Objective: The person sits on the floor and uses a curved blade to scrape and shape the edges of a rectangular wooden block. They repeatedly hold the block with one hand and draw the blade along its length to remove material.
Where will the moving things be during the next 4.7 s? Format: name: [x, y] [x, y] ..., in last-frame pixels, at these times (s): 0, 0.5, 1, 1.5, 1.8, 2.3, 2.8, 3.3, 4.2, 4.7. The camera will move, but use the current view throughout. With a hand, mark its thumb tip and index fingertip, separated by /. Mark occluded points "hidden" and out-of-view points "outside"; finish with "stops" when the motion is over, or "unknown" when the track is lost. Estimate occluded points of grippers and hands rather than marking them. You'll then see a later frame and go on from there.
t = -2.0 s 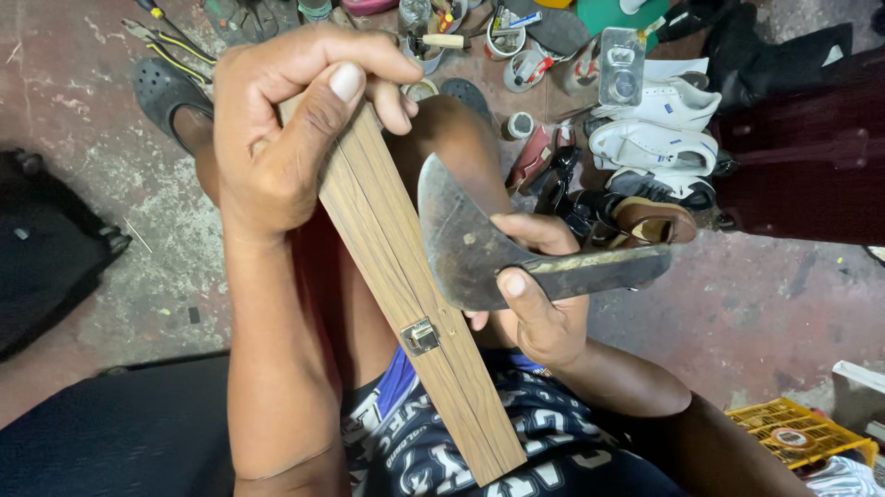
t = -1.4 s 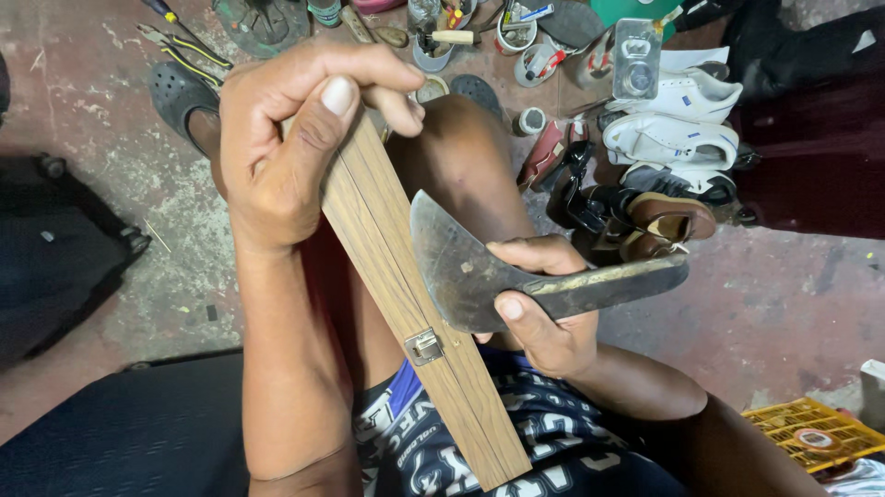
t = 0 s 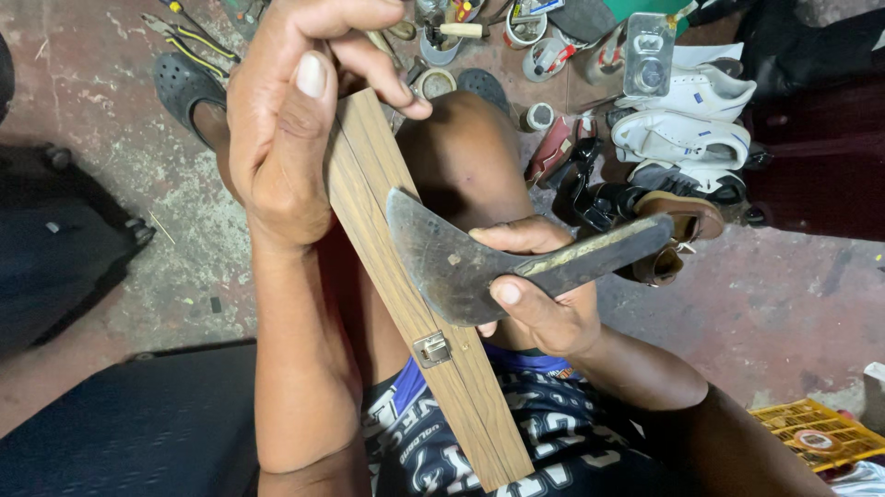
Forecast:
wooden box with metal latch: [418, 290] [421, 300] [359, 340] [363, 350] [358, 351] [374, 351] [382, 357] [401, 359] [434, 354] [442, 358]
curved steel blade knife: [498, 271] [510, 282] [477, 295] [480, 303] [480, 302] [478, 293] [480, 296] [511, 310] [528, 301] [538, 306]
left hand: [305, 64]/[378, 33] [305, 75]/[379, 45] [231, 108]/[297, 76] [231, 111]/[278, 51] [221, 110]/[274, 40] [240, 106]/[289, 44] [240, 112]/[311, 53] [271, 125]/[339, 69] [317, 126]/[385, 66] [327, 133]/[388, 76]
right hand: [503, 289]/[487, 240] [515, 293]/[496, 253] [472, 298]/[460, 265] [476, 309]/[453, 277] [472, 305]/[453, 271] [480, 299]/[455, 272] [486, 298]/[466, 264] [516, 312]/[500, 272] [530, 304]/[505, 277] [533, 308]/[513, 274]

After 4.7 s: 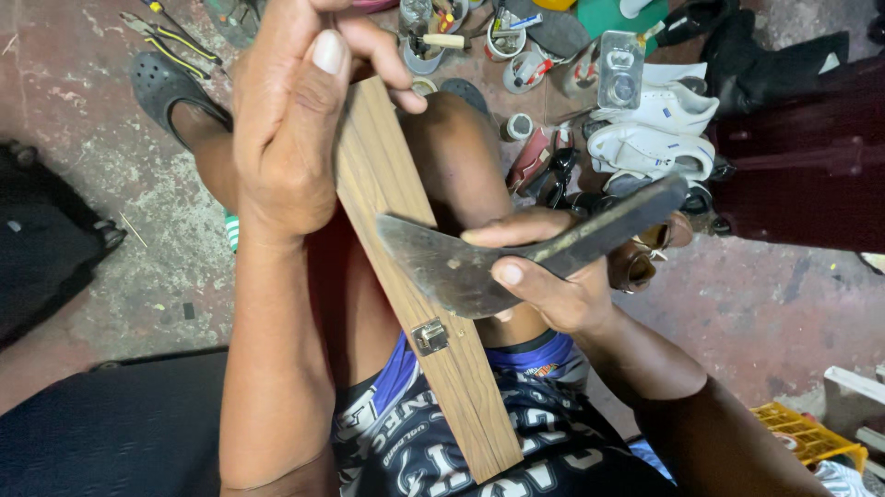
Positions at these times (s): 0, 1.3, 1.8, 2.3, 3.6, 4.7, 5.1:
wooden box with metal latch: [419, 282] [428, 294] [432, 296] [432, 293] [439, 296] [465, 284] [466, 283]
curved steel blade knife: [509, 262] [496, 262] [494, 258] [511, 269] [492, 259] [533, 260] [518, 256]
left hand: [316, 58]/[370, 18] [336, 71]/[380, 24] [338, 67]/[387, 21] [340, 68]/[391, 28] [353, 79]/[398, 45] [382, 75]/[413, 36] [385, 77]/[414, 35]
right hand: [505, 263]/[486, 234] [497, 266]/[472, 243] [498, 261]/[468, 236] [512, 263]/[485, 238] [498, 259]/[462, 239] [534, 263]/[503, 238] [524, 259]/[493, 236]

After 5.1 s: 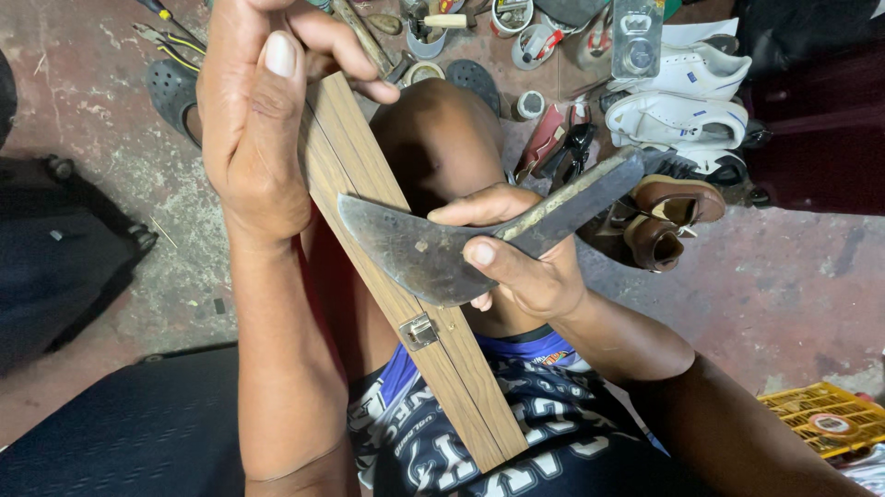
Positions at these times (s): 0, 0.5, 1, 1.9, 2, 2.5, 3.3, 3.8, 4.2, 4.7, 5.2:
wooden box with metal latch: [401, 275] [398, 279] [380, 285] [353, 306] [357, 303] [352, 315] [369, 308] [400, 288] [414, 280] [407, 285] [407, 279]
curved steel blade knife: [476, 243] [480, 245] [482, 253] [470, 256] [468, 255] [459, 255] [488, 270] [495, 250] [483, 242] [483, 247] [493, 246]
left hand: [271, 59]/[315, 12] [265, 57]/[312, 12] [239, 41]/[298, 7] [209, 65]/[293, 80] [206, 71]/[308, 88] [147, 90]/[309, 106] [165, 81]/[322, 93] [218, 67]/[353, 80] [239, 59]/[370, 81] [233, 69]/[366, 84] [234, 60]/[368, 84]
right hand: [479, 246]/[450, 223] [484, 246]/[453, 224] [484, 254]/[452, 231] [475, 254]/[449, 232] [477, 254]/[447, 232] [467, 259]/[441, 229] [490, 267]/[463, 232] [497, 257]/[464, 233] [490, 242]/[454, 223] [487, 244]/[449, 230] [494, 250]/[458, 230]

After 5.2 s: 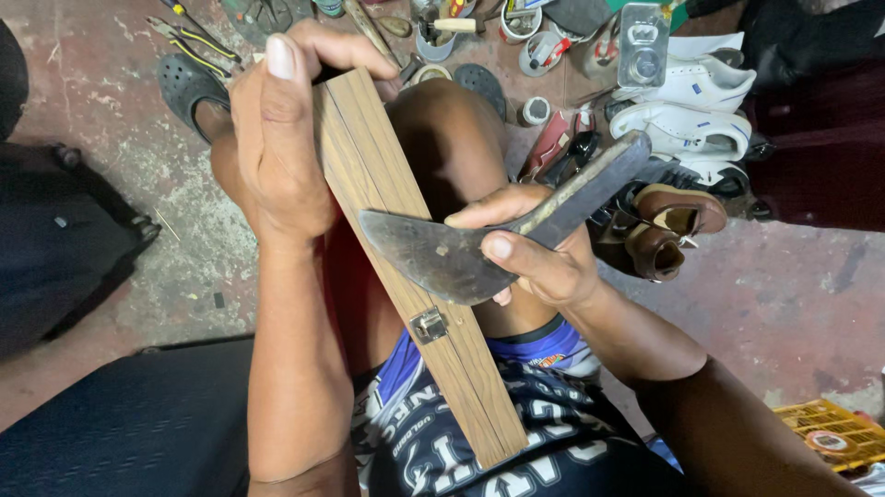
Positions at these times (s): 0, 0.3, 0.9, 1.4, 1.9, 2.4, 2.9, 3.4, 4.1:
wooden box with metal latch: [412, 268] [409, 272] [412, 276] [405, 289] [404, 285] [403, 279] [406, 277] [420, 225] [554, 207]
curved steel blade knife: [494, 242] [496, 247] [506, 259] [513, 282] [505, 267] [489, 247] [572, 215] [686, 160] [648, 163]
left hand: [265, 60]/[381, 84] [262, 65]/[375, 86] [259, 77]/[376, 89] [254, 87]/[373, 95] [253, 81]/[373, 94] [244, 81]/[367, 92] [254, 85]/[367, 95] [290, 57]/[362, 85] outside/[475, 56]
right hand: [495, 245]/[461, 225] [496, 251]/[466, 229] [513, 262]/[490, 231] [515, 279]/[495, 243] [508, 266]/[489, 233] [492, 248]/[460, 229] [598, 210]/[562, 175] [683, 136]/[657, 127] [661, 145]/[647, 136]

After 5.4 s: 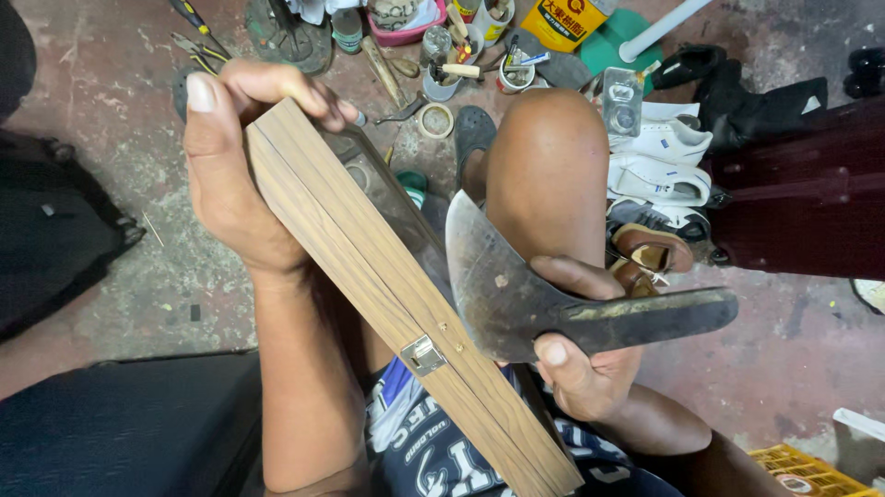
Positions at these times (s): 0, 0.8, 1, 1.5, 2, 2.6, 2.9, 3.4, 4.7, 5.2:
wooden box with metal latch: [396, 301] [421, 296] [442, 293] [455, 298] [483, 304] [495, 282] stops
curved steel blade knife: [550, 312] [564, 305] [578, 306] [584, 307] [602, 309] [604, 295] [604, 292] [610, 312] [592, 304] [598, 310]
left hand: [181, 102]/[307, 115] [210, 116]/[333, 123] [230, 111]/[352, 119] [257, 120]/[366, 129] [287, 107]/[392, 124] [327, 96]/[410, 113] [333, 107]/[409, 122] [323, 90]/[406, 110] [347, 95]/[421, 111] [348, 89]/[421, 108]
right hand: [553, 349]/[551, 271] [559, 329]/[572, 272] [561, 323]/[577, 272] [574, 329]/[586, 278] [588, 330]/[594, 278] [595, 314]/[596, 267] [596, 315]/[598, 268] [616, 330]/[601, 279] [604, 324]/[587, 275] [608, 330]/[594, 277]

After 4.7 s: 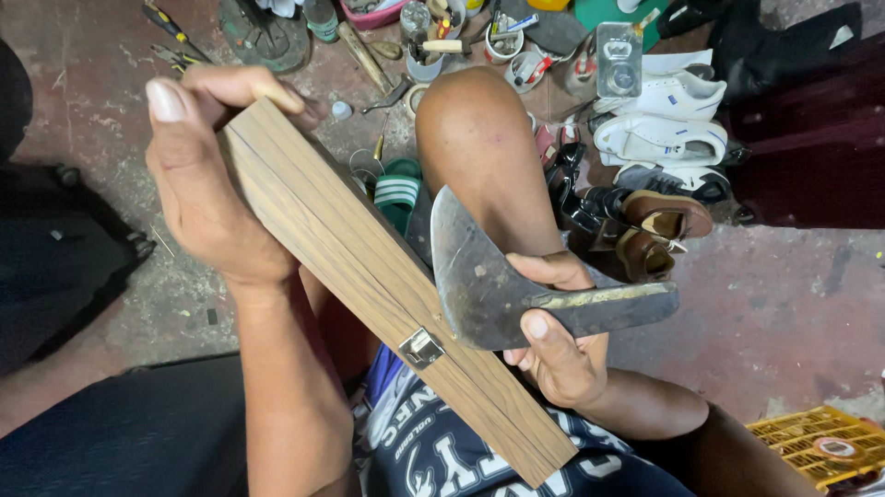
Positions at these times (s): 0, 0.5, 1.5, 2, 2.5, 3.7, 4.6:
curved steel blade knife: [526, 298] [529, 304] [529, 297] [539, 311] [538, 314] [530, 299] [531, 314]
left hand: [153, 129]/[287, 123] [143, 124]/[282, 120] [168, 108]/[306, 115] [174, 115]/[303, 116] [153, 95]/[296, 110] [167, 102]/[305, 118] [159, 120]/[293, 121]
right hand: [535, 319]/[523, 267] [537, 326]/[527, 270] [546, 323]/[528, 266] [555, 329]/[531, 279] [552, 328]/[529, 274] [553, 314]/[525, 261] [538, 326]/[524, 280]

